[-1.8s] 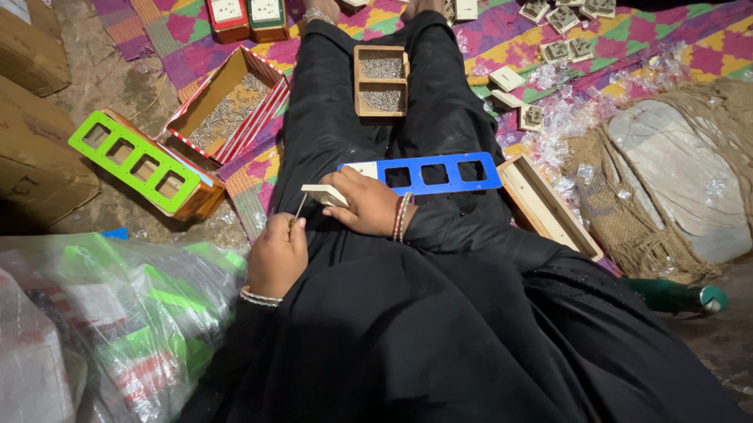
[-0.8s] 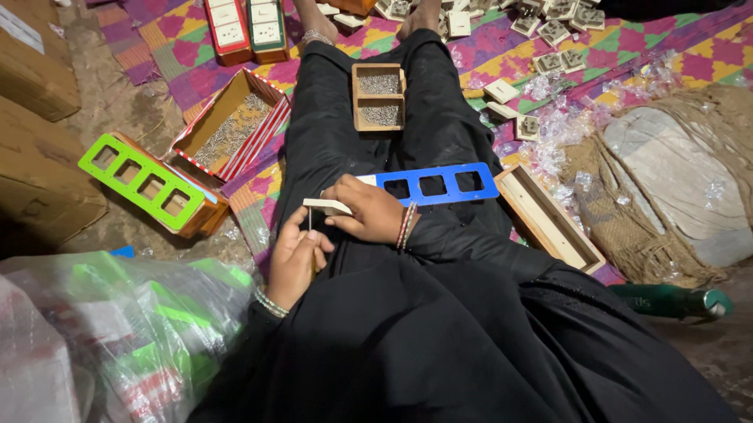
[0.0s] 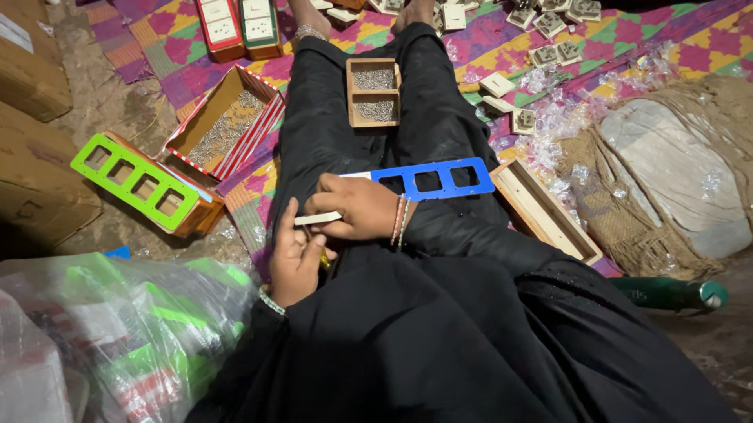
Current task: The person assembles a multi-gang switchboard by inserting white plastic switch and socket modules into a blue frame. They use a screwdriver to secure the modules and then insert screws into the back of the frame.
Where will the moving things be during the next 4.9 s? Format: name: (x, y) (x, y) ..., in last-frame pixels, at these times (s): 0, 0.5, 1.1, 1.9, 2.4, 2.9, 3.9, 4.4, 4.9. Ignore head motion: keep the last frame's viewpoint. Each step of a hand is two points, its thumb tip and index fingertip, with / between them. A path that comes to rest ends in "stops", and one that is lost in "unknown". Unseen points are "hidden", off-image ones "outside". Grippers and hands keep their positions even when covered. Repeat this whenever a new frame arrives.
white square switch module: (318, 219) (313, 222) (317, 220) (329, 194) (321, 199) (322, 195) (348, 183) (348, 169) (342, 176)
yellow-handled screwdriver: (318, 247) (312, 247) (318, 247) (299, 223) (296, 227) (301, 223) (286, 227) (303, 232) (306, 228)
left hand: (322, 237)/(296, 197) (330, 251)/(327, 250) (333, 253)/(334, 258) (307, 228)/(299, 226) (304, 229)/(296, 230) (308, 224)/(313, 231) (295, 226)/(288, 224) (308, 231)/(300, 236) (311, 230)/(302, 233)
right hand: (320, 229)/(312, 215) (315, 236)/(305, 219) (324, 235)/(311, 215) (324, 213)/(326, 194) (319, 214)/(318, 196) (318, 214)/(317, 191) (346, 172)/(340, 164) (351, 159)/(347, 148) (342, 173)/(339, 163)

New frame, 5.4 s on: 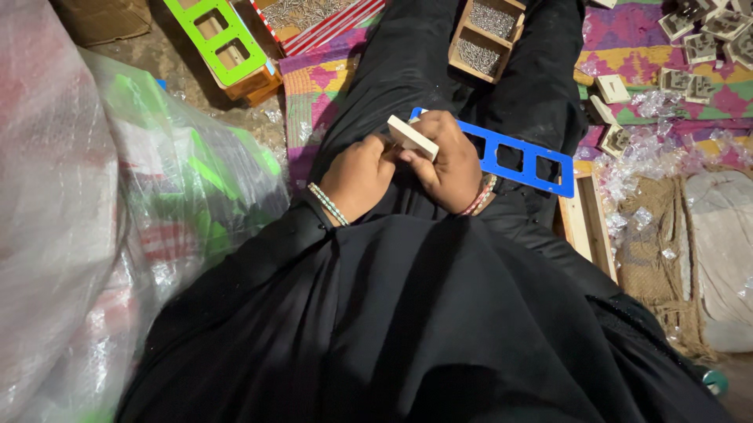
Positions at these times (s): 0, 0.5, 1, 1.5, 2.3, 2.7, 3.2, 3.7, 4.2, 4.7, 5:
white square switch module: (413, 137) (451, 116) (411, 144) (404, 140) (422, 125) (443, 112) (424, 117) (416, 121) (405, 137) stops
yellow-handled screwdriver: (384, 147) (382, 140) (379, 136) (366, 122) (378, 131) (375, 143) (377, 143) (372, 144) (377, 131) (377, 136) (385, 143)
left hand: (391, 154)/(386, 147) (390, 144)/(381, 140) (395, 143)/(384, 119) (381, 134)/(380, 137) (385, 141)/(384, 140) (382, 144)/(376, 134) (378, 148)/(370, 141) (375, 148)/(370, 141) (379, 138)/(376, 136) (385, 141)/(376, 128) (390, 146)/(385, 131)
right hand: (408, 151)/(413, 131) (440, 126)/(460, 95) (409, 161)/(408, 126) (420, 149)/(430, 98) (427, 126)/(430, 111) (440, 117)/(452, 94) (421, 130)/(430, 107) (419, 142)/(417, 124) (405, 154)/(408, 129) (391, 162)/(398, 122) (399, 145)/(394, 121)

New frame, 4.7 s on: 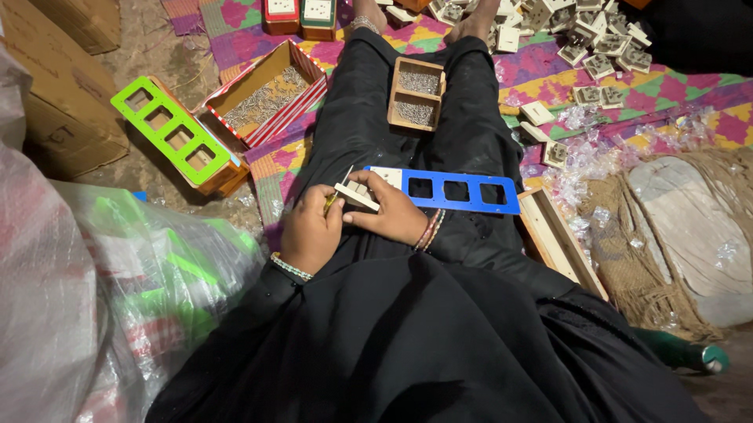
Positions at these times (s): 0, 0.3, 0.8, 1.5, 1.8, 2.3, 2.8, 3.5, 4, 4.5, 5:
white square switch module: (356, 196) (360, 194) (359, 193) (362, 189) (365, 186) (363, 191) (370, 181) (408, 173) (408, 171) (389, 184) (376, 190)
right hand: (351, 216)/(351, 181) (355, 200)/(348, 180) (355, 207)/(346, 177) (356, 203)/(353, 178) (359, 200)/(356, 176) (356, 203)/(347, 183) (366, 194)/(365, 171) (446, 148)/(394, 153) (445, 145)/(389, 151) (412, 176)/(390, 164) (375, 216)/(376, 184)

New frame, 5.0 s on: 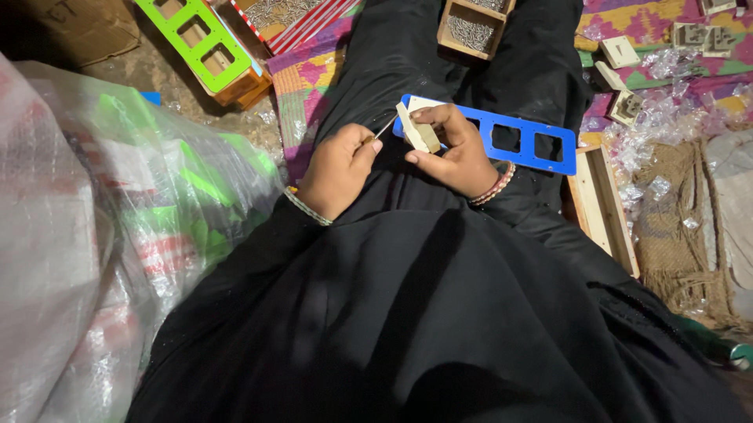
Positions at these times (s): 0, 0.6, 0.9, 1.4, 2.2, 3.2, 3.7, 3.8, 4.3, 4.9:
white square switch module: (416, 129) (415, 133) (416, 134) (413, 129) (407, 116) (413, 109) (423, 114) (425, 113) (432, 115) (418, 117)
left hand: (377, 141)/(371, 141) (369, 145)/(361, 138) (379, 148)/(375, 149) (377, 143)/(372, 131) (380, 139)/(382, 146) (379, 135)/(370, 123) (381, 136)/(381, 134) (379, 137)/(376, 131) (374, 134)/(366, 119) (379, 130)/(372, 126)
right hand: (410, 159)/(418, 121) (410, 162)/(416, 125) (413, 159)/(418, 124) (414, 154)/(413, 127) (410, 132)/(414, 112) (410, 129)/(419, 104) (422, 117)/(428, 99) (427, 113)/(430, 97) (440, 102)/(434, 99) (421, 121)/(424, 105)

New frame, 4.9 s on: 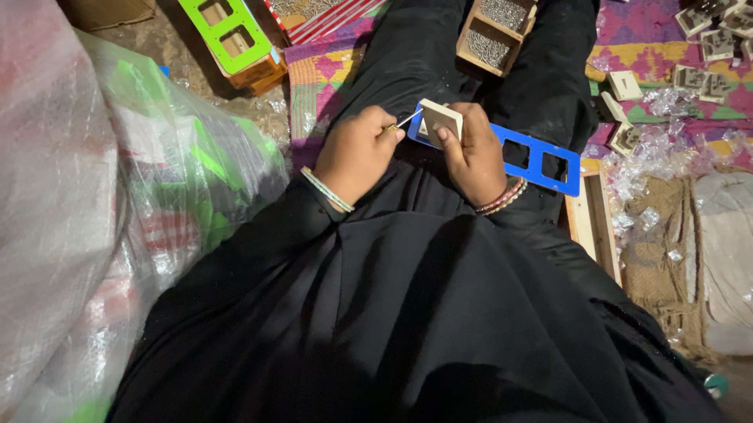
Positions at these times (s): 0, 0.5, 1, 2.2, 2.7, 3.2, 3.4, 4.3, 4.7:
white square switch module: (440, 122) (440, 118) (429, 147) (441, 151) (444, 150) (445, 151) (445, 148) (439, 150) (490, 123)
yellow-handled screwdriver: (393, 128) (391, 129) (393, 133) (402, 150) (405, 150) (404, 150) (409, 150) stops
left hand: (400, 131)/(392, 125) (401, 132)/(393, 118) (403, 135)/(396, 118) (409, 153)/(399, 147) (411, 155)/(403, 147) (412, 154)/(403, 147) (414, 151)/(408, 160) (425, 149)/(412, 137) (420, 147)/(408, 136)
right hand: (442, 127)/(448, 111) (434, 137)/(445, 113) (440, 141)/(440, 119) (423, 169)/(439, 140) (427, 169)/(442, 139) (428, 167)/(443, 137) (429, 167)/(443, 137) (422, 167)/(433, 139) (474, 127)/(496, 111)

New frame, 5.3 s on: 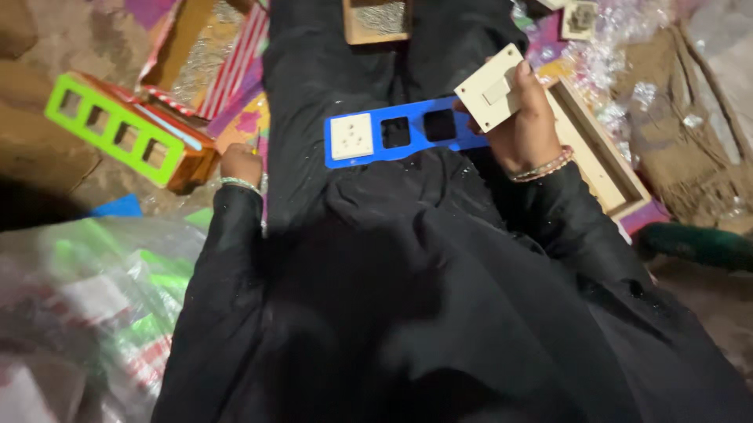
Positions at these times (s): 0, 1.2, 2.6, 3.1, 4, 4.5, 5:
white square switch module: (494, 88) (431, 143) (315, 118) (359, 133) (361, 153) (372, 143) (397, 146)
blue four-slot frame with socket: (416, 128) (416, 128) (401, 132) (386, 127) (392, 142) (403, 132) (425, 145)
left hand: (254, 153)/(249, 149) (411, 154)/(412, 143) (303, 144)/(301, 137) (341, 154)/(341, 147) (341, 184)/(327, 108) (355, 170)/(339, 103) (383, 172)/(383, 112)
right hand: (525, 69)/(483, 71) (470, 100)/(420, 111) (450, 152)/(443, 88) (432, 154)/(439, 98) (433, 161)/(446, 111) (413, 174)/(401, 96) (416, 172)/(400, 115)

